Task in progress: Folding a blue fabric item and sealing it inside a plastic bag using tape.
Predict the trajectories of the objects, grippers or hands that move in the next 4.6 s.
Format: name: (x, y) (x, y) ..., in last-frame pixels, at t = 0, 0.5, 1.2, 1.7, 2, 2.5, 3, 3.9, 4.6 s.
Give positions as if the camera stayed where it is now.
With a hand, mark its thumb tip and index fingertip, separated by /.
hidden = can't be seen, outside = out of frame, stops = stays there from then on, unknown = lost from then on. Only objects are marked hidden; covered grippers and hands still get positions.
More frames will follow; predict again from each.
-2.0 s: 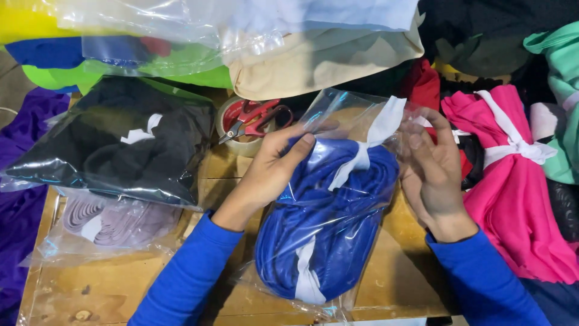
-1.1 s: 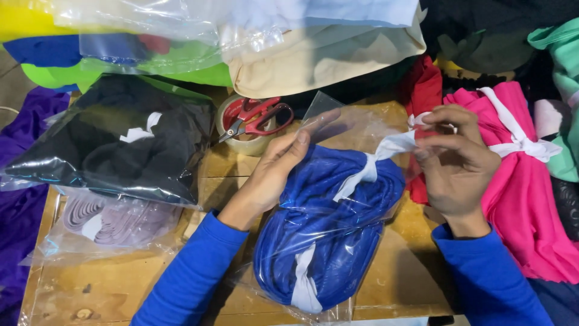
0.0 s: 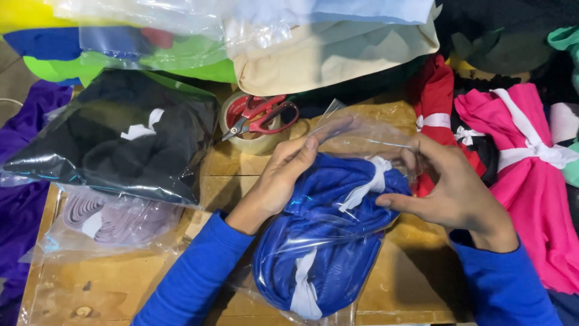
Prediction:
clear plastic bag of blue fabric: (327, 225) (327, 226) (321, 222) (320, 222) (320, 221) (318, 218) (317, 221) (322, 220) (327, 218)
left hand: (315, 141)/(350, 123) (315, 142)/(343, 131) (300, 129)/(320, 105) (296, 128)/(322, 109) (299, 124)/(316, 104) (327, 138)/(331, 131) (308, 140)/(318, 125) (315, 147)/(322, 127) (283, 137)/(316, 123)
right hand: (379, 202)/(421, 179) (377, 200)/(380, 152) (362, 183)/(340, 113) (353, 194)/(335, 124) (361, 155)/(357, 130) (392, 122)/(410, 95) (362, 147)/(365, 144) (357, 150)/(364, 143) (365, 144)/(362, 140)

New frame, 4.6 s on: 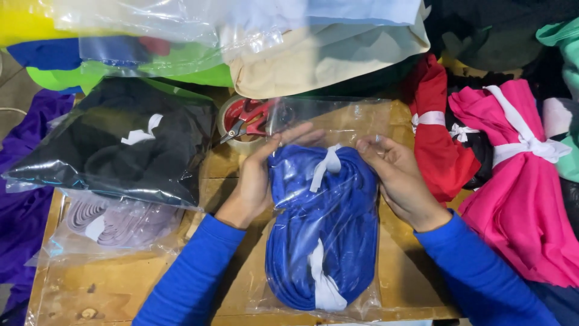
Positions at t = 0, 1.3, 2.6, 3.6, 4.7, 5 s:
clear plastic bag of blue fabric: (323, 216) (324, 207) (324, 214) (329, 200) stops
left hand: (278, 137)/(310, 123) (303, 143)/(309, 132) (270, 138)/(283, 158) (293, 136)/(290, 131) (291, 125)/(294, 148) (291, 127)/(294, 151)
right hand: (359, 143)/(357, 139) (371, 137)/(373, 123) (401, 134)/(390, 159) (379, 149)/(376, 103) (384, 143)/(380, 105) (387, 141)/(377, 119)

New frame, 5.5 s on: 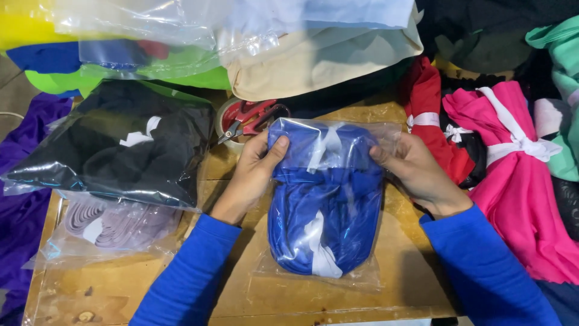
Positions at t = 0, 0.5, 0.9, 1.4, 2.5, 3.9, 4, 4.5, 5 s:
clear plastic bag of blue fabric: (326, 197) (327, 197) (329, 196) (331, 198) (330, 194) (340, 158) (338, 159) stops
left hand: (288, 129)/(295, 143) (287, 126)/(296, 145) (287, 125)/(294, 146) (288, 132)/(295, 145) (302, 148)/(300, 144) (293, 213)/(324, 179) (289, 207)/(318, 182) (318, 183)/(330, 160) (336, 195)/(339, 146)
right hand: (358, 141)/(349, 131) (356, 138)/(353, 142) (364, 147)/(362, 145) (361, 139)/(357, 140) (363, 148)/(350, 157) (375, 195)/(364, 181) (395, 195)/(361, 186) (355, 167)/(351, 136) (327, 185)/(346, 126)

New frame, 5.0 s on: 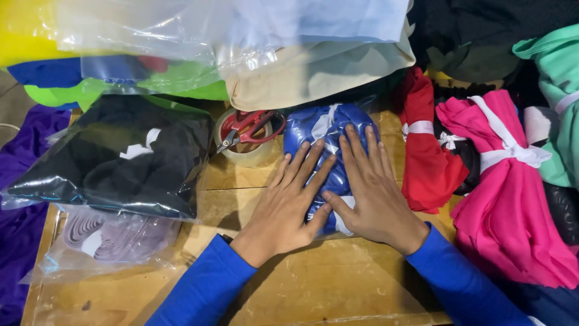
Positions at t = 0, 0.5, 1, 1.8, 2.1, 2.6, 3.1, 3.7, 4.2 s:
clear plastic bag of blue fabric: (333, 170) (333, 172) (334, 171) (343, 199) stops
left hand: (333, 203)/(334, 156) (330, 204)/(329, 156) (322, 199)/(324, 158) (304, 166)/(292, 176) (297, 174)/(292, 178) (290, 174)/(288, 178) (280, 171)/(286, 169) (277, 174)/(281, 190) (285, 165)/(300, 166)
right hand: (324, 193)/(341, 136) (325, 193)/(342, 137) (327, 194)/(342, 138) (333, 184)/(364, 193) (335, 178)/(365, 194) (340, 179)/(364, 196) (341, 179)/(364, 195) (342, 179)/(363, 193) (343, 178)/(362, 190)

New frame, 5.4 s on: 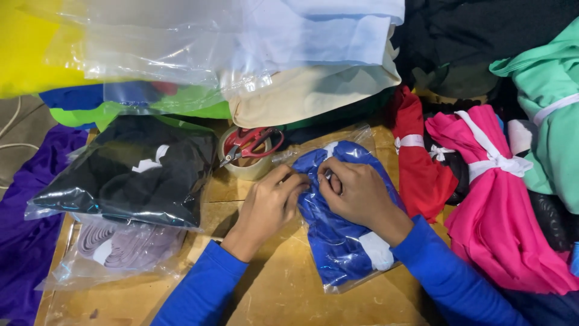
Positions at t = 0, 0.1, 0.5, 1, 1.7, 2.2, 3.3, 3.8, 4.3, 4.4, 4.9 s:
left hand: (302, 184)/(310, 183) (305, 183)/(310, 181) (306, 180)/(304, 182) (306, 181)/(302, 182) (303, 180)/(299, 183) (296, 178)/(293, 183) (314, 197)/(314, 195) (315, 202)/(314, 198) (317, 198)/(316, 197) (318, 197)/(317, 196) (303, 187)/(311, 189)
right hand: (321, 179)/(321, 176) (321, 178)/(321, 175) (323, 179)/(322, 176) (323, 179)/(322, 176) (323, 179)/(321, 176) (325, 179)/(322, 176) (315, 199)/(308, 202) (312, 200)/(304, 203) (312, 201)/(307, 204) (312, 199)/(308, 201) (313, 191)/(306, 190)

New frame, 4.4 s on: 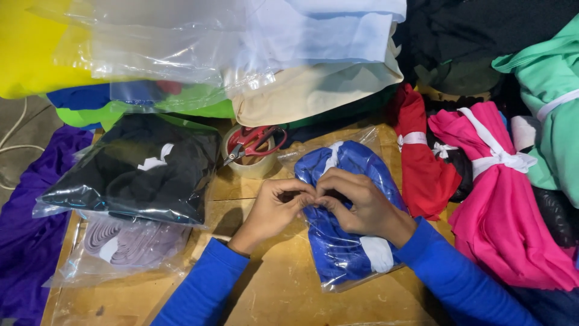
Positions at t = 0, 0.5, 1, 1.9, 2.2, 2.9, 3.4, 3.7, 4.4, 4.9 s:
left hand: (321, 194)/(320, 194) (306, 185)/(313, 186) (310, 192)/(311, 194) (312, 188)/(317, 190) (313, 191)/(320, 186) (312, 199)/(318, 190) (318, 207)/(317, 197) (317, 206)/(318, 200) (312, 195)/(313, 192) (305, 188)/(310, 181)
right hand: (315, 195)/(311, 198) (316, 187)/(309, 187) (311, 198)/(310, 196) (311, 193)/(314, 185) (314, 189)/(317, 183) (313, 199)/(317, 200) (309, 207)/(314, 204) (308, 207)/(313, 201) (310, 202)/(310, 201) (313, 192)/(312, 192)

